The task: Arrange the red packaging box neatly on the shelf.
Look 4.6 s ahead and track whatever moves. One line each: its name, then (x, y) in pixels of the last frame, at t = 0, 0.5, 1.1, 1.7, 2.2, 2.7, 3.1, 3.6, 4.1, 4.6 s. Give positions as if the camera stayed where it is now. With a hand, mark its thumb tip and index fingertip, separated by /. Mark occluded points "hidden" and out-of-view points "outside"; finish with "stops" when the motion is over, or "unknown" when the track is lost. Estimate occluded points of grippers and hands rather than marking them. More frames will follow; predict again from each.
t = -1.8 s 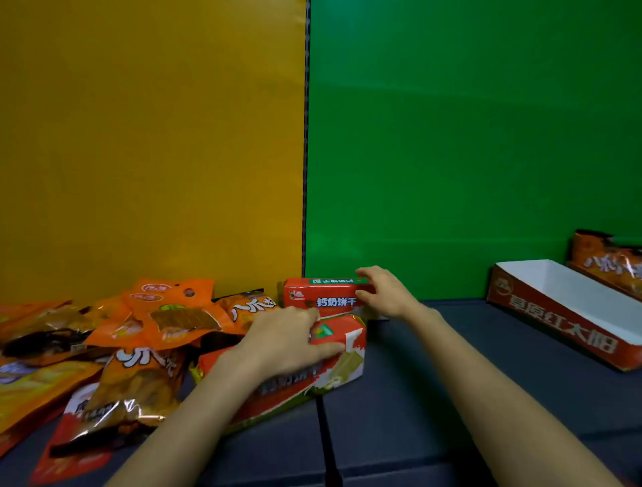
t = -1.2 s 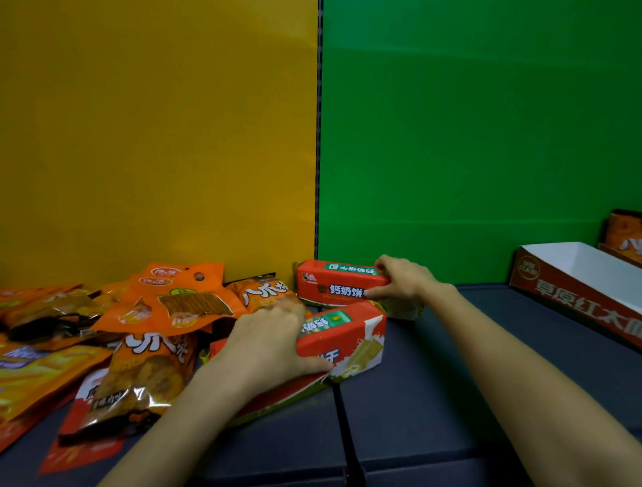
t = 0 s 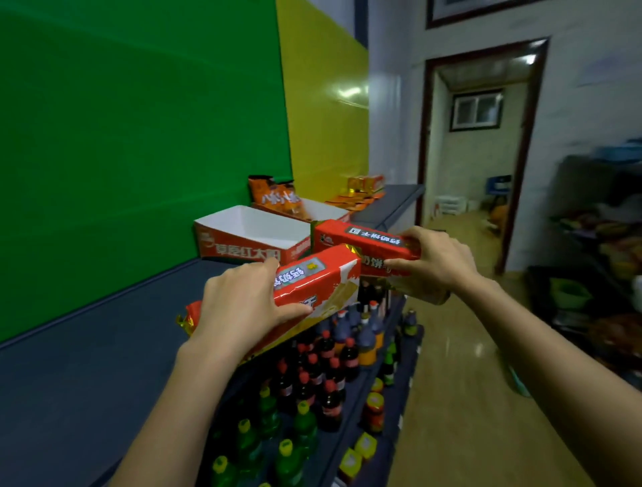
red biscuit pack: (276, 299) (405, 227) (423, 195) (424, 178) (420, 171) (400, 173) (400, 169) stops
red biscuit pack: (379, 259) (456, 214) (461, 192) (444, 175) (431, 156) (413, 161) (405, 177) (396, 180) (391, 182) (403, 175)
left hand: (316, 306)/(279, 274) (424, 232)/(396, 214) (435, 200)/(415, 190) (428, 184)/(413, 176) (416, 178)/(402, 174) (394, 180)/(382, 175) (385, 172)/(377, 171) (376, 175)/(368, 178) (384, 173)/(373, 179) (393, 173)/(390, 174)
right hand: (381, 258)/(396, 233) (463, 211)/(472, 193) (464, 189)/(471, 179) (449, 171)/(453, 166) (438, 155)/(439, 149) (423, 161)/(416, 155) (414, 174)/(405, 170) (400, 176)/(391, 165) (394, 170)/(387, 175) (400, 166)/(398, 164)

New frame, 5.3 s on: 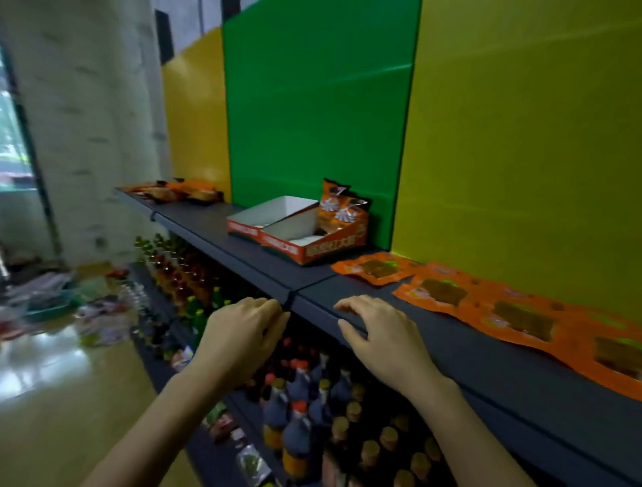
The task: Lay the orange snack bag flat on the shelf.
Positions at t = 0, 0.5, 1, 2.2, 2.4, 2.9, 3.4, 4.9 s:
flat orange snack bag: hidden hidden hidden (165, 180) (165, 180) (179, 184) (191, 189) (178, 173)
left hand: (289, 311)/(275, 320) (149, 264)/(145, 268) (139, 220)/(134, 224) (142, 184)/(142, 184) (154, 177)/(156, 178) (178, 174)/(179, 175) (189, 181)/(189, 185) (185, 169)/(180, 169)
right hand: (336, 314)/(331, 300) (188, 258)/(188, 250) (164, 220)/(166, 216) (172, 184)/(178, 182) (185, 184)/(193, 183) (190, 187)/(212, 192) (203, 177)/(205, 178) (192, 181)/(188, 183)

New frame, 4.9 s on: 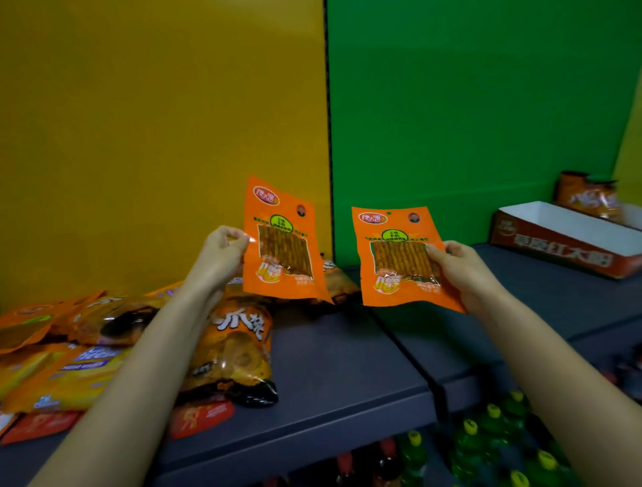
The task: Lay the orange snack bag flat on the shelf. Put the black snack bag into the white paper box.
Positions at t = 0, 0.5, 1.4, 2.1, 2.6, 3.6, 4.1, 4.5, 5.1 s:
flat orange snack bag: (403, 258) outside outside outside outside outside stops
flat orange snack bag: (284, 248) (516, 248) outside outside outside outside stops
left hand: (245, 231)/(247, 235) (473, 235)/(483, 238) outside outside outside outside outside outside (295, 334)/(264, 332)
right hand: (425, 242)/(425, 250) outside outside outside outside outside outside (565, 355)/(529, 341) (341, 263)/(335, 258)

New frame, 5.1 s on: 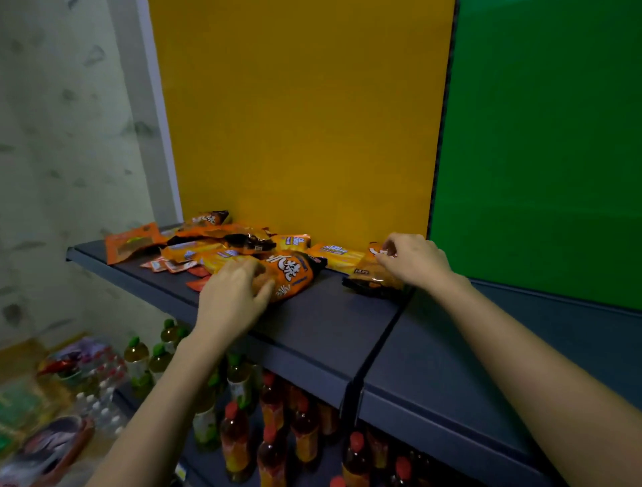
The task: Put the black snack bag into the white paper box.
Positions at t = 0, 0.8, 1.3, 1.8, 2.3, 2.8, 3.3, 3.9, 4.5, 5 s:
orange and black puffed snack bag: (286, 274) (289, 281) (305, 248) (561, 366) hidden hidden hidden hidden outside outside
orange and black puffed snack bag: (376, 273) (370, 266) (394, 259) outside hidden hidden hidden hidden hidden hidden
left hand: (274, 274)/(263, 265) (293, 273)/(288, 255) (295, 232)/(307, 221) (569, 336)/(542, 304) unknown
right hand: (375, 251)/(385, 247) (357, 265)/(372, 262) (378, 252)/(390, 243) outside unknown

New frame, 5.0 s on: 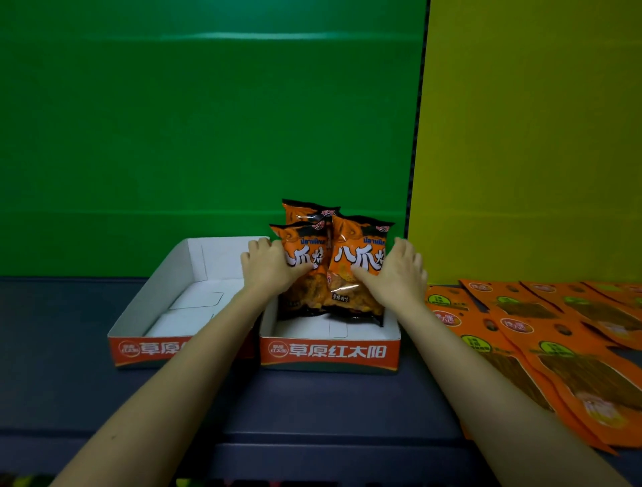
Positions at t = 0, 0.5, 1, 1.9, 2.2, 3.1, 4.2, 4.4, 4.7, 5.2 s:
orange and black puffed snack bag: (303, 269) (291, 244) stops
orange and black puffed snack bag: (358, 267) (350, 246) stops
left hand: (311, 258)/(280, 248) (76, 312)/(65, 329) outside outside outside outside outside outside outside outside
right hand: (352, 262)/(395, 236) (152, 331)/(145, 321) outside outside outside outside outside outside outside outside

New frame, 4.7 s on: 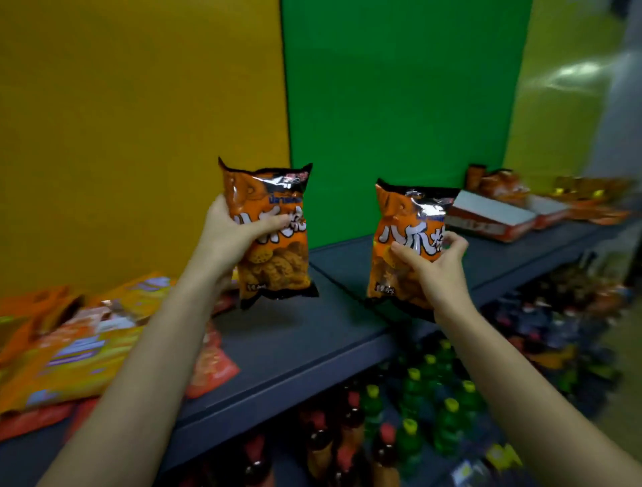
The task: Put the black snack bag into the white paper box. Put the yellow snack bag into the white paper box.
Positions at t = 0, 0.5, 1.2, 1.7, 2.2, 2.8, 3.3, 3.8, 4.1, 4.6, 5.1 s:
orange and black puffed snack bag: (271, 233) (510, 247) (576, 194) (551, 173) (522, 191) (515, 199) (516, 197) (516, 197) hidden hidden hidden
orange and black puffed snack bag: (409, 248) (629, 255) outside (610, 167) (574, 162) (552, 190) (582, 183) (588, 182) hidden hidden hidden
left hand: (289, 219)/(267, 191) (541, 234)/(510, 213) (600, 185)/(573, 172) (565, 163)/(543, 155) (532, 181)/(505, 177) (524, 193)/(499, 187) (525, 187)/(506, 186) (538, 229)/(536, 237) (532, 298)/(523, 313) (385, 398)/(367, 423) (157, 346)/(137, 358)
right hand: (394, 241)/(433, 231) (611, 248)/outside outside (596, 168)/(599, 160) (558, 165)/(549, 161) (534, 197)/(528, 190) (548, 186)/(549, 178) (549, 228)/(535, 227) (528, 272)/(508, 270) (384, 330)/(367, 326) (242, 287)/(236, 283)

